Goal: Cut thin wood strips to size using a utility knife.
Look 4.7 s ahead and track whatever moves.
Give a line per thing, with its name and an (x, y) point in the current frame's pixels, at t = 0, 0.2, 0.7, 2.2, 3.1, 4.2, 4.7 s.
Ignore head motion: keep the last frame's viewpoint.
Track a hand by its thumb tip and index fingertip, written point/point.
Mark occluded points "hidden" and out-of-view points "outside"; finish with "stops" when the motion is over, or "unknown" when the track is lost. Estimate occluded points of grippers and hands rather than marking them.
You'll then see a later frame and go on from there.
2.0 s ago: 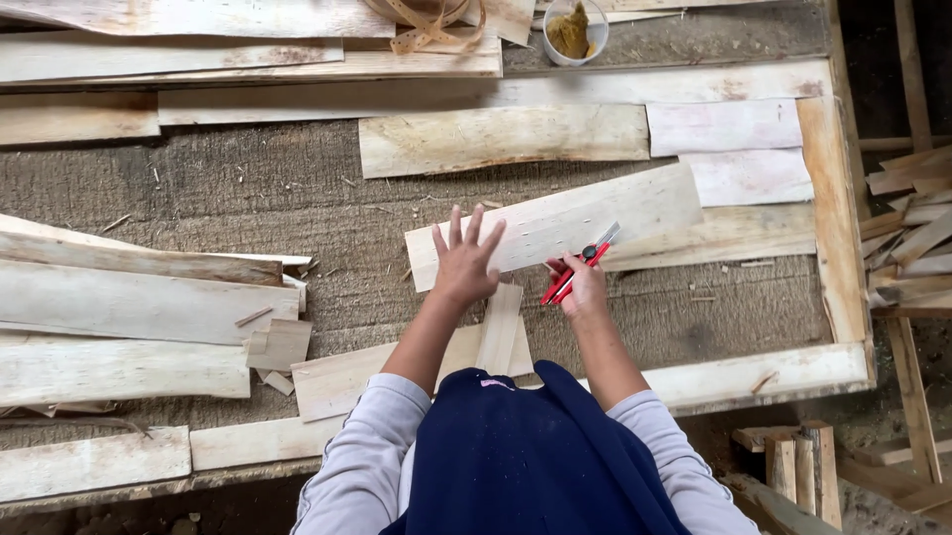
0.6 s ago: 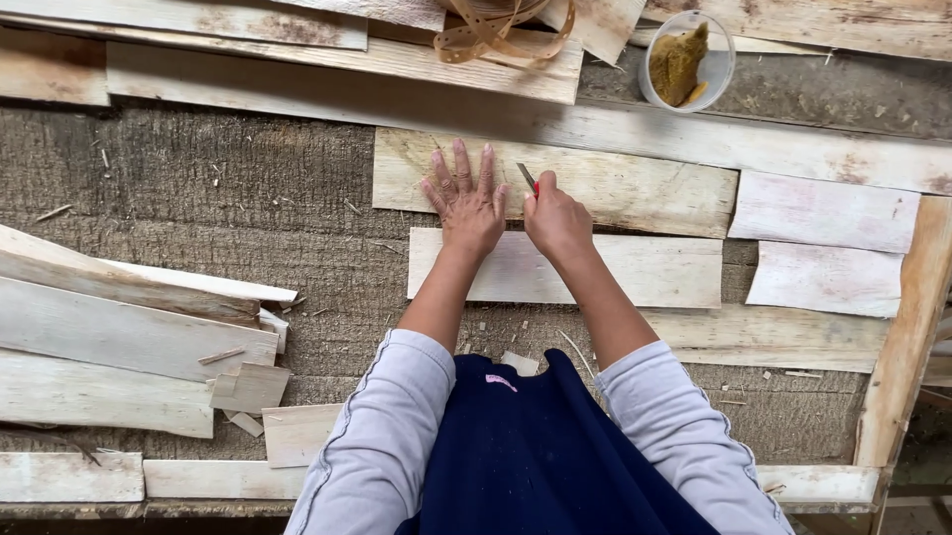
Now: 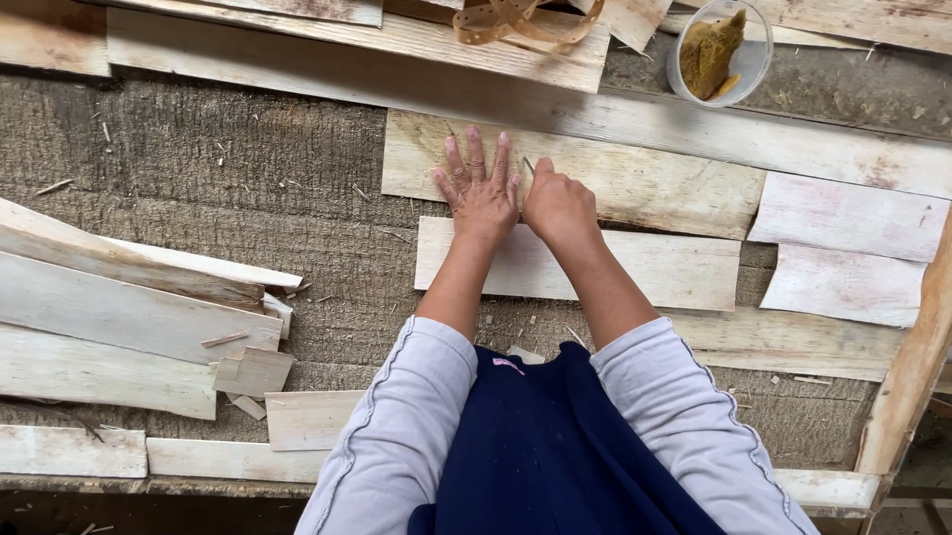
red utility knife: (533, 174) (545, 204) (623, 231) (643, 233) (677, 211) (613, 305) (622, 297)
left hand: (517, 175)/(506, 137) (516, 175)/(504, 137) (548, 194)/(556, 142) (613, 193)/(604, 151) (615, 194)/(607, 153) (566, 308)/(576, 267) (579, 305)/(587, 267)
right hand: (536, 187)/(541, 184) (548, 224)/(553, 223) (615, 241)/(624, 244) (635, 242)/(643, 243) (655, 216)/(684, 183) (602, 311)/(617, 292) (608, 305)/(628, 297)

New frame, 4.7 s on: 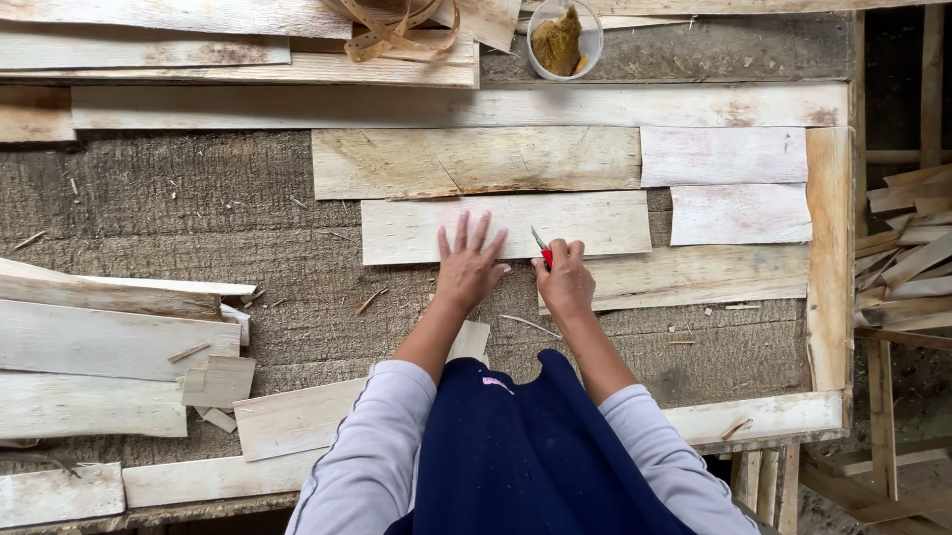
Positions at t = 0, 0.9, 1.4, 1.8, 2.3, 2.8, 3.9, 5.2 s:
red utility knife: (546, 254) (520, 258) (514, 250) (526, 247) (544, 252) stops
long pale cream wood strip: (506, 227) (512, 235) (514, 239) (513, 237) (526, 231) stops
left hand: (506, 265)/(506, 231) (385, 264)/(379, 237) (370, 260)/(367, 234) (380, 246)/(375, 234) (395, 236)/(387, 223) stops
right hand: (535, 263)/(551, 253) (517, 272)/(523, 249) (516, 249)/(521, 242) (528, 251)/(530, 227) (544, 268)/(549, 239) stops

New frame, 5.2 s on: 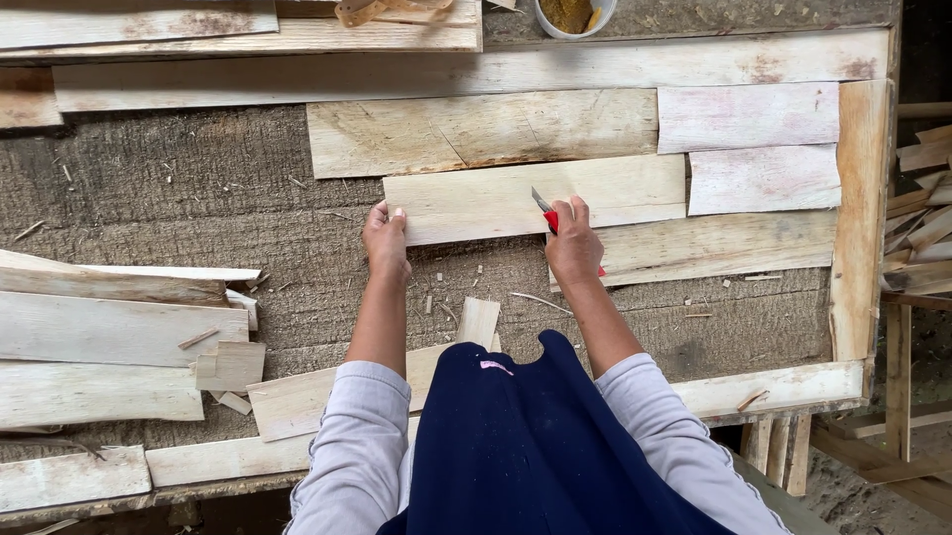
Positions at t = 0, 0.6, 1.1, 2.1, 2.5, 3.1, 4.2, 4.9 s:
red utility knife: (550, 218) (552, 219) (552, 220) (577, 219) (589, 206) (586, 206) (643, 204) (650, 210)
left hand: (397, 211)/(393, 200) (404, 220)/(386, 200) (413, 225)/(390, 202) (503, 239)/(496, 202) (502, 236)/(494, 199) (499, 231)/(494, 197) (586, 238)/(594, 203) (620, 226)/(623, 192)
right hand: (554, 237)/(555, 207) (551, 237)/(555, 208) (550, 237)/(556, 208) (565, 224)/(582, 208) (579, 212)/(593, 211) (579, 212)/(592, 213) (629, 218)/(645, 213) (639, 224)/(655, 215)

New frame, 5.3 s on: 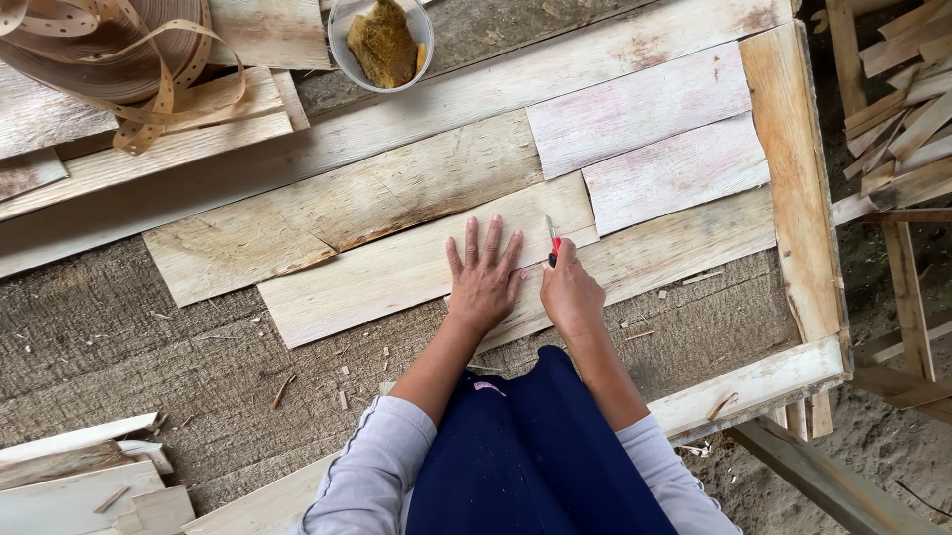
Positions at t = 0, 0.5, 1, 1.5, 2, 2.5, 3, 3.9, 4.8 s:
red utility knife: (555, 248) (556, 252) (550, 258) (543, 269) (510, 341) (603, 304) (744, 178) (767, 154) (780, 155)
left hand: (524, 275)/(520, 235) (523, 276)/(519, 237) (490, 300)/(483, 259) (474, 322)/(466, 282) (457, 364)/(447, 325) (546, 319)/(545, 285) (578, 235)/(576, 214) (586, 211)/(580, 218) (589, 211)/(583, 216)
right hand: (545, 266)/(562, 248) (543, 270)/(559, 252) (537, 280)/(551, 250) (525, 284)/(544, 271) (496, 361)/(514, 345) (592, 319)/(605, 308) (721, 193)/(736, 174) (739, 164)/(759, 155) (750, 160)/(780, 150)

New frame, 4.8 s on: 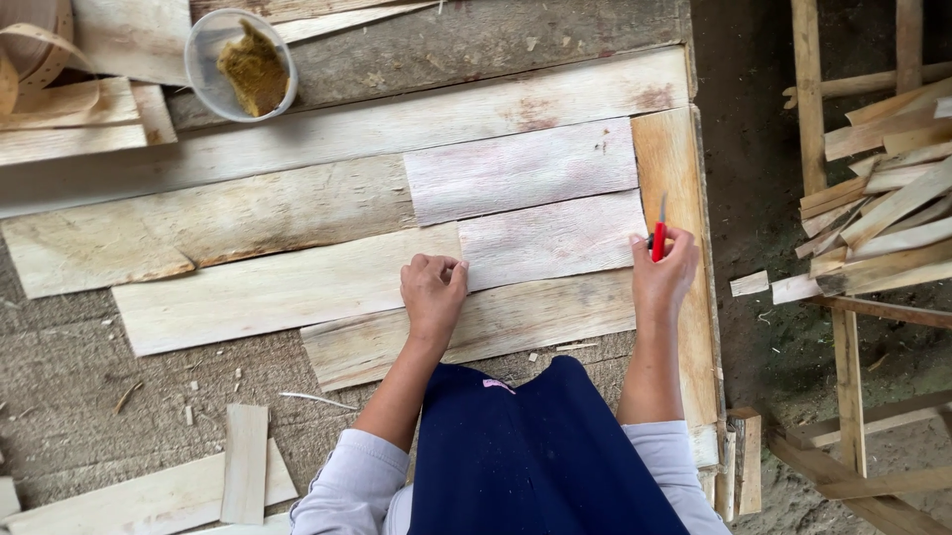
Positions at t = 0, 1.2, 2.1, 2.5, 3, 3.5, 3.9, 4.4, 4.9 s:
red utility knife: (657, 241) (437, 280) (494, 326) (496, 327) (495, 330) (495, 333) (497, 331) (498, 330) (536, 329)
left hand: (462, 266)/(457, 270) (399, 281)/(370, 249) (450, 321)/(440, 283) stops
right hand: (630, 241)/(659, 235) (431, 297)/(448, 286) (486, 344)/(503, 335) (491, 343)/(508, 335) (492, 347)/(507, 337) (490, 349)/(505, 341) (490, 348)/(507, 339) (493, 347)/(509, 340) (530, 340)/(544, 337)

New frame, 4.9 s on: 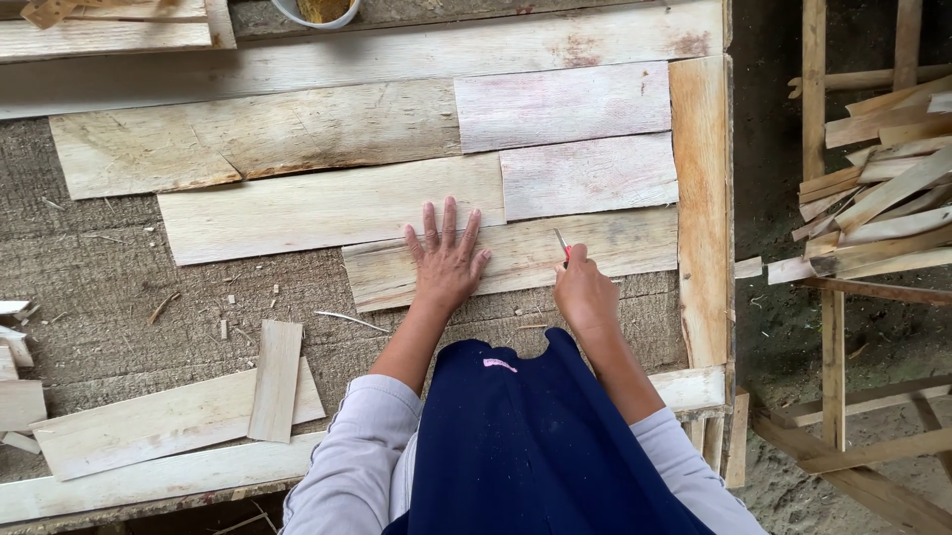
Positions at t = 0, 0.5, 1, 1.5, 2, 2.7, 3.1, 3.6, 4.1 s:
red utility knife: (567, 256) (565, 253) (583, 251) (636, 199) (671, 188) (656, 191) (622, 195) stops
left hand: (489, 249)/(478, 213) (489, 251)/(478, 213) (489, 250)/(476, 207) (504, 204)/(496, 204) stops
right hand: (562, 265)/(573, 265) (557, 267)/(573, 265) (567, 262)/(584, 263) (620, 210)/(640, 194) (647, 198)/(675, 188) (637, 202)/(657, 192) (610, 212)/(631, 186) stops

